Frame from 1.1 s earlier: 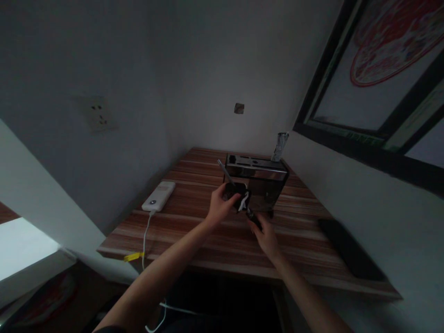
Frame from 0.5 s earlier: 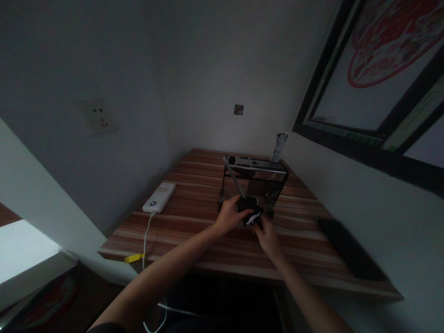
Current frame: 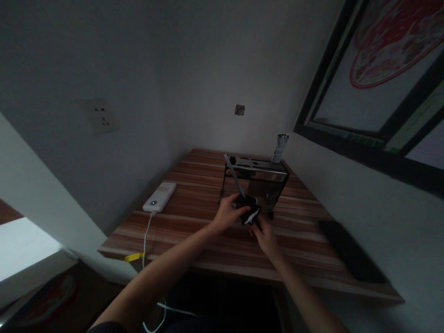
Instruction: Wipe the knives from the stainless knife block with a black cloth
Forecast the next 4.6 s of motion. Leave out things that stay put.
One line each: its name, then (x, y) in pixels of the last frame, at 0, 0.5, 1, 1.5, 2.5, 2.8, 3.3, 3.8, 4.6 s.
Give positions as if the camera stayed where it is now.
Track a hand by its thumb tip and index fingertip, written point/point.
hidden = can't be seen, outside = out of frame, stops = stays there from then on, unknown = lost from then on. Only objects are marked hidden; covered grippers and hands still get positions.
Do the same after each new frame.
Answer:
black cloth with white marking: (248, 209) (232, 191) (208, 177) (225, 187) (250, 211) (247, 207) (216, 180) (209, 175) (250, 211)
honing steel with black handle: (243, 194) (238, 196) (232, 202) (235, 199) (245, 195) (243, 195) (232, 200) (233, 202) (244, 194)
left hand: (250, 208)/(247, 201) (233, 188)/(230, 185) (208, 173)/(207, 172) (224, 182)/(222, 181) (252, 211)/(248, 205) (248, 205)/(245, 200) (216, 175)/(215, 174) (208, 172)/(208, 171) (252, 209)/(247, 203)
right hand: (251, 222)/(248, 221) (247, 223)/(246, 224) (244, 225)/(244, 228) (246, 223)/(247, 228) (252, 222)/(250, 223) (249, 222)/(246, 222) (242, 227)/(242, 225) (244, 224)/(242, 225) (252, 223)/(249, 222)

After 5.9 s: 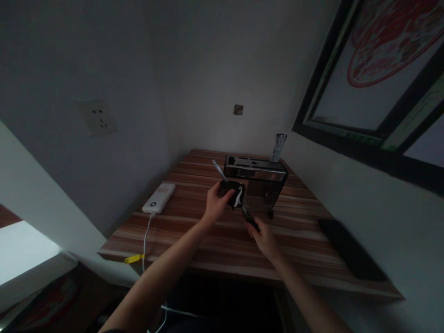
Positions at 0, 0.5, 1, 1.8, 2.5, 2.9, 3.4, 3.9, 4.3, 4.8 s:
black cloth with white marking: (233, 193) (215, 181) (209, 178) (247, 209) (245, 205) (222, 186) (205, 175) (235, 196) (248, 210) (248, 210)
honing steel with black handle: (237, 196) (232, 201) (233, 203) (241, 194) (241, 194) (233, 199) (230, 203) (238, 197) (243, 194) (242, 194)
left hand: (234, 190)/(231, 187) (215, 177)/(214, 176) (208, 175)/(208, 173) (251, 209)/(247, 203) (246, 202)/(243, 198) (223, 182)/(221, 181) (202, 172)/(204, 171) (236, 193)/(233, 191) (252, 210)/(247, 204) (250, 208)/(246, 203)

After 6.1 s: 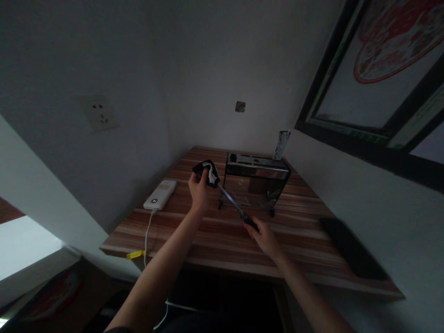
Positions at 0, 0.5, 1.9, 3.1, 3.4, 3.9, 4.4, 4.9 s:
black cloth with white marking: (207, 172) (232, 189) (232, 188) (241, 197) (250, 208) (250, 208) (241, 197) (211, 174)
honing steel with black handle: (232, 201) (238, 195) (238, 194) (241, 193) (245, 193) (244, 192) (240, 192) (234, 200)
left hand: (206, 169)/(206, 168) (234, 186)/(231, 184) (234, 185)/(231, 182) (242, 194)/(240, 191) (254, 208)/(249, 200) (254, 208)/(249, 201) (242, 194)/(240, 191) (210, 171)/(211, 169)
right hand: (244, 224)/(244, 227) (248, 221)/(246, 222) (248, 221)/(247, 223) (248, 220)/(248, 224) (251, 220)/(250, 221) (252, 222)/(250, 220) (248, 220)/(247, 221) (245, 223)/(244, 224)

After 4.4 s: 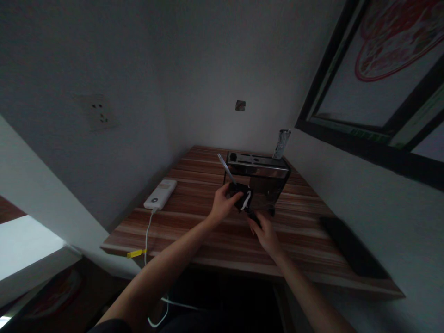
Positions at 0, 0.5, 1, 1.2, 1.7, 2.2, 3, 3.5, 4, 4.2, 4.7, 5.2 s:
black cloth with white marking: (241, 196) (211, 173) (222, 181) (235, 191) (251, 208) (252, 209) (217, 177) (213, 174) (243, 197) (251, 207) (251, 208) (241, 194)
honing steel with black handle: (240, 191) (234, 199) (235, 197) (239, 194) (245, 192) (245, 191) (233, 197) (235, 198) (242, 193) stops
left hand: (242, 193)/(240, 190) (210, 170)/(211, 169) (223, 176)/(221, 175) (236, 188)/(233, 185) (255, 208)/(250, 201) (253, 208)/(250, 201) (216, 173)/(215, 173) (214, 171)/(213, 169) (245, 196)/(242, 192) (254, 208)/(251, 200) (254, 208)/(249, 201) (242, 193)/(239, 188)

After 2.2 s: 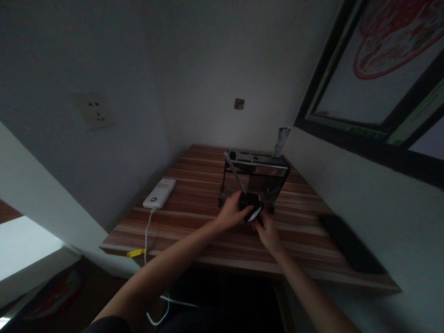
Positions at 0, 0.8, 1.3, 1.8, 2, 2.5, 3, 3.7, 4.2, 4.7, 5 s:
black cloth with white marking: (251, 207) (216, 176) (212, 172) (243, 196) (250, 205) (250, 206) (240, 193) (207, 170) (224, 180) (248, 204) (251, 206)
honing steel with black handle: (244, 190) (233, 196) (234, 197) (241, 191) (244, 191) (243, 190) (240, 191) (232, 197) (236, 195) (243, 192) (244, 191)
left hand: (253, 206)/(250, 199) (215, 172)/(214, 171) (213, 170)/(212, 168) (244, 194)/(241, 190) (254, 206)/(250, 199) (253, 206)/(248, 199) (241, 191)/(238, 186) (206, 167)/(205, 166) (226, 177)/(223, 175) (251, 202)/(247, 197) (255, 207)/(249, 199)

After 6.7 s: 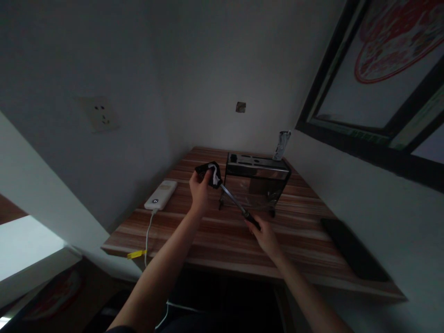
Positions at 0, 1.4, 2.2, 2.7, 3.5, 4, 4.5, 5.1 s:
black cloth with white marking: (210, 174) (207, 172) (205, 177) (248, 218) (250, 238) stops
honing steel with black handle: (234, 200) (236, 199) (247, 192) (292, 161) (318, 131) (321, 99) (292, 108) (285, 112)
left hand: (210, 171)/(209, 169) (206, 171)/(203, 167) (200, 174)/(206, 171) (252, 218)/(253, 213) (250, 209)/(254, 207) (221, 177)/(221, 169) (223, 181)/(224, 168) (223, 181)/(223, 169)
right hand: (247, 221)/(246, 223) (250, 219)/(249, 216) (259, 214)/(260, 211) (303, 191)/(307, 186) (340, 156)/(346, 153) (366, 83)/(368, 75) outside/(382, 27) (316, 56)/(356, 51)

